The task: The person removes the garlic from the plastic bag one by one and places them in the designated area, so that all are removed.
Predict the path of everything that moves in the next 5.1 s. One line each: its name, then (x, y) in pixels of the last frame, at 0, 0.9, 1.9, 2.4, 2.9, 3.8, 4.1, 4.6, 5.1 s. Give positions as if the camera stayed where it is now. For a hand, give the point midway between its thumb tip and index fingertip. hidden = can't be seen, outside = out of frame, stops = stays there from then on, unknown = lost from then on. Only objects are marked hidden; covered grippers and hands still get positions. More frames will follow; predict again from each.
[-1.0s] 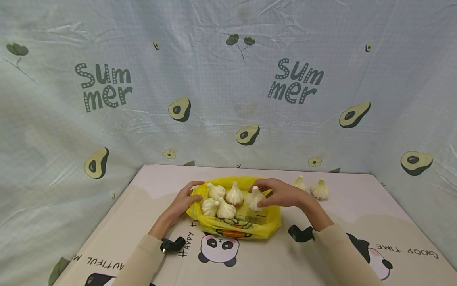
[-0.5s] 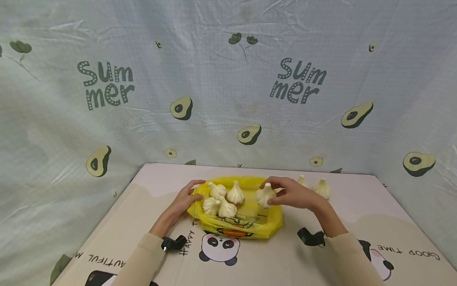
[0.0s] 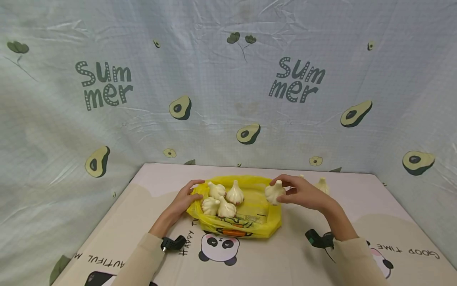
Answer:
white garlic bulb: (275, 193) (297, 186) (318, 181) (327, 179) (337, 178) (345, 183) (345, 187) (345, 191) (343, 191)
right hand: (270, 193) (292, 184) (313, 178) (322, 176) (333, 175) (341, 180) (341, 183) (342, 187) (343, 189)

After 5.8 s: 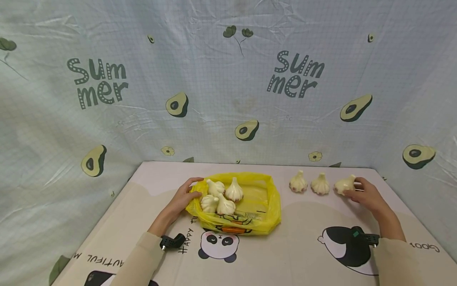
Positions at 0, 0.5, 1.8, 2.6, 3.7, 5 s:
right hand: (345, 185) (345, 185) (346, 184) (347, 170) (308, 165) (248, 175)

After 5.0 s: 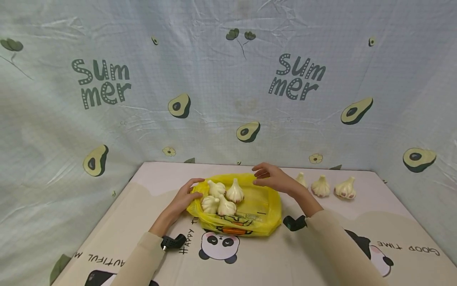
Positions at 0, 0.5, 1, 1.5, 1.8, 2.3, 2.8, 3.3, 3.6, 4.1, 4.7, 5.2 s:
white garlic bulb: (235, 191) (235, 191) (234, 191) (234, 191) (234, 191) (235, 187) (240, 183) (248, 179) (256, 179) (269, 181) (283, 183) (292, 181)
right hand: (249, 177) (236, 183) (232, 186) (229, 189) (229, 190) (229, 186) (234, 182) (242, 180) (250, 178) (264, 181) (277, 183) (287, 181)

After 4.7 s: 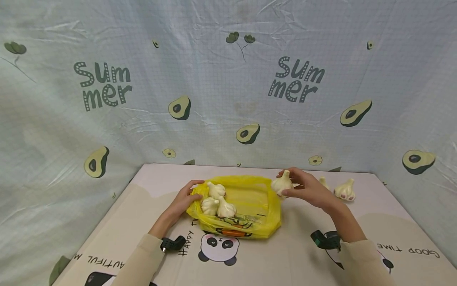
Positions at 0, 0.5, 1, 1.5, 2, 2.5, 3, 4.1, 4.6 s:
white garlic bulb: (282, 184) (291, 183) (299, 184) (310, 180) (321, 178) (333, 176) (344, 176) (367, 177) (372, 184)
right hand: (277, 184) (286, 183) (294, 181) (305, 178) (316, 177) (329, 176) (339, 177) (362, 176) (370, 181)

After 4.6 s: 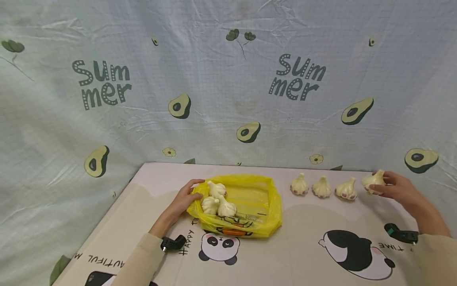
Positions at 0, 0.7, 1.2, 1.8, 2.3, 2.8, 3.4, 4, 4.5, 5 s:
white garlic bulb: (373, 183) (368, 191) stops
right hand: (371, 180) (369, 188) (371, 188) (373, 188) (377, 186) (382, 178) (357, 173) (320, 176) (296, 177) (269, 179)

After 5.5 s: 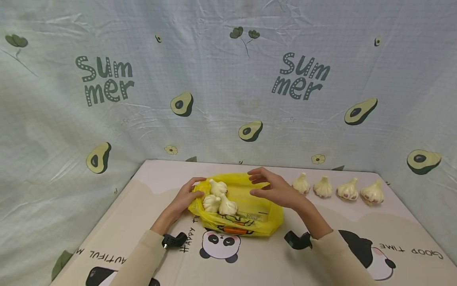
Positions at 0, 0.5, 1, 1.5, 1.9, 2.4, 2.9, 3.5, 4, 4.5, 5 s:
white garlic bulb: (228, 206) (228, 206) (228, 206) (227, 206) (227, 206) (229, 205) (230, 203) (233, 197) (242, 193) (253, 190) (267, 190)
right hand: (246, 182) (230, 189) (222, 197) (221, 202) (220, 204) (221, 202) (223, 198) (228, 194) (238, 191) (250, 189) (263, 188)

